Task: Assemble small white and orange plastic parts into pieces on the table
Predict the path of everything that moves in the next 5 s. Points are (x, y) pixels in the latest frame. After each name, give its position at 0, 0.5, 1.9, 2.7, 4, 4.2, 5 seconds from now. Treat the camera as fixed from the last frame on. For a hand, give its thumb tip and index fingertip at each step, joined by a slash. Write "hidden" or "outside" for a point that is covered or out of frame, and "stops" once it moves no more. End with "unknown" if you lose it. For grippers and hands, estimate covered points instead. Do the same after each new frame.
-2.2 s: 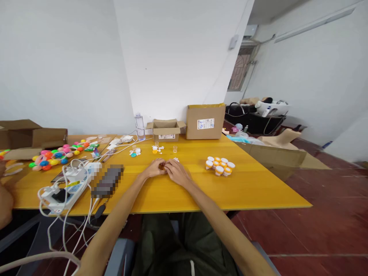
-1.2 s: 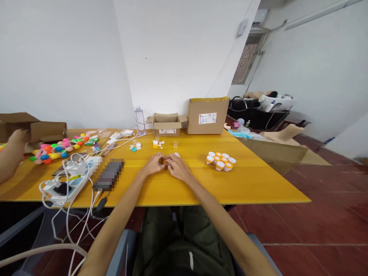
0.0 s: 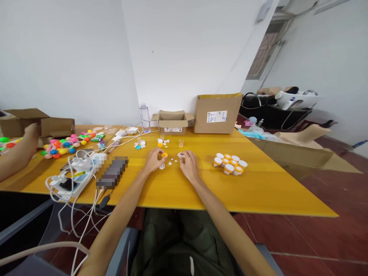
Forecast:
left hand: (164, 157)/(164, 156) (162, 158)/(162, 158) (162, 158)/(165, 160) (165, 161)/(169, 161) (165, 167)/(169, 163) (167, 167)/(170, 165) (169, 165)/(170, 165)
right hand: (181, 157)/(177, 156) (180, 159)/(176, 158) (172, 164)/(166, 163) (171, 166)/(166, 164) (169, 164)/(165, 167) (170, 164)/(166, 167) (171, 163)/(167, 164)

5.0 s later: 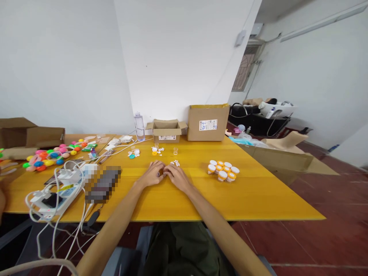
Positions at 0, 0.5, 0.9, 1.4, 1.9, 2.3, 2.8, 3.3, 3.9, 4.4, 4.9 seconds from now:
left hand: (164, 175)/(165, 174) (163, 173)/(165, 174) (163, 173)/(165, 172) (155, 168)/(159, 166) (160, 172)/(163, 171) (161, 173)/(164, 172) (154, 166)/(158, 166) (153, 165)/(157, 166) (158, 169)/(165, 168) (159, 174)/(163, 169) (160, 171)/(159, 171)
right hand: (166, 172)/(162, 174) (172, 172)/(167, 171) (178, 165)/(173, 165) (176, 169)/(174, 166) (170, 170)/(169, 164) (170, 170)/(170, 161) (169, 172)/(166, 168) (171, 170)/(170, 167) (168, 173)/(165, 168) (170, 172)/(167, 170) (171, 172)/(168, 170)

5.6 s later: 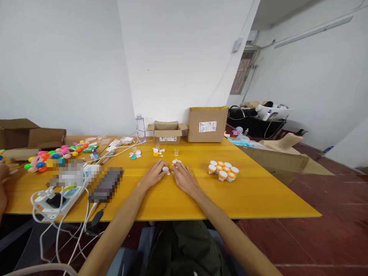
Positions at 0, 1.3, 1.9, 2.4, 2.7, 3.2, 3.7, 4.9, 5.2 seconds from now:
left hand: (167, 171)/(167, 170) (171, 172)/(174, 171) (170, 172)/(175, 170) (169, 173)/(172, 170) (168, 173)/(173, 170) (166, 172)/(167, 168) (165, 171)/(167, 169) (167, 173)/(172, 169) (167, 172)/(170, 168)
right hand: (172, 172)/(169, 170) (179, 173)/(171, 166) (179, 173)/(171, 169) (178, 174)/(170, 171) (179, 173)/(170, 169) (178, 170)/(171, 168) (174, 169)/(170, 170) (179, 167)/(174, 166) (181, 168)/(174, 165)

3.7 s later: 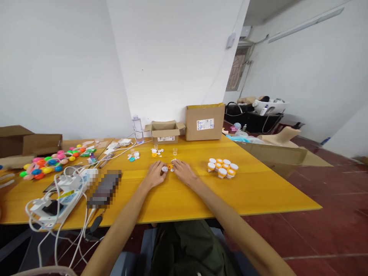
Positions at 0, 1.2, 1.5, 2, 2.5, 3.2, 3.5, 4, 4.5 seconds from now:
left hand: (164, 172)/(167, 169) (166, 173)/(172, 169) (167, 173)/(170, 169) (167, 172)/(170, 168) (167, 173)/(170, 169) (170, 173)/(169, 161) (173, 174)/(170, 158) (175, 175)/(172, 158) (177, 175)/(172, 156)
right hand: (174, 169)/(170, 170) (178, 167)/(173, 166) (180, 168)/(173, 165) (176, 167)/(172, 163) stops

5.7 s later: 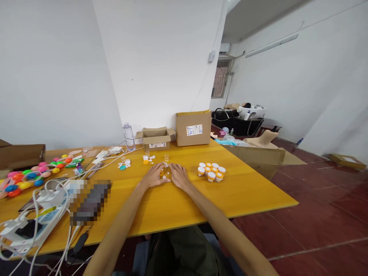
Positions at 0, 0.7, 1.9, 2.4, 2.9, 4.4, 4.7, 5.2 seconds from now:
round white plastic lid: hidden hidden (158, 177) (156, 176) (156, 175) (164, 170) (164, 169) (163, 164)
left hand: (169, 181)/(167, 166) (168, 182)/(165, 173) (167, 180)/(163, 175) (163, 180)/(160, 175) (158, 175)/(160, 176) (154, 163)/(157, 165) stops
right hand: (173, 174)/(167, 166) (171, 178)/(165, 176) (171, 177)/(165, 174) (168, 177)/(159, 172) (170, 176)/(163, 173) (157, 172)/(166, 160) (158, 169)/(160, 160) (157, 164)/(160, 160)

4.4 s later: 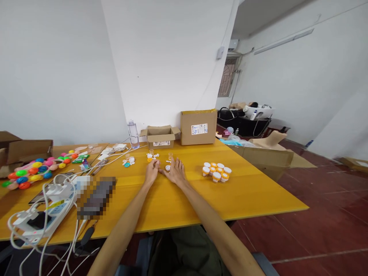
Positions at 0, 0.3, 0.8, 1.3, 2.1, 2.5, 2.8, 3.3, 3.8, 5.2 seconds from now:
round white plastic lid: (168, 168) (168, 167) (167, 163) (167, 160) (166, 156) stops
small jar with white and orange lid: (206, 171) (206, 171) (206, 171) (206, 171) (206, 171) (206, 171) (206, 171) (206, 171) hidden (168, 173)
left hand: (158, 161)/(161, 163) (160, 163)/(162, 164) (159, 164)/(160, 164) (160, 166)/(162, 167) (160, 166)/(162, 166) (161, 167)/(163, 167) (162, 169)/(164, 168) (165, 169)/(164, 170) (163, 171)/(165, 171) (165, 170)/(167, 173)
right hand: (161, 170)/(170, 158) (161, 167)/(164, 159) (160, 162)/(163, 159) (161, 157)/(163, 156) (159, 156)/(165, 150) (161, 161)/(170, 148) (163, 168)/(171, 154) (174, 179)/(179, 169) (202, 176)/(196, 169) (164, 177)/(165, 170)

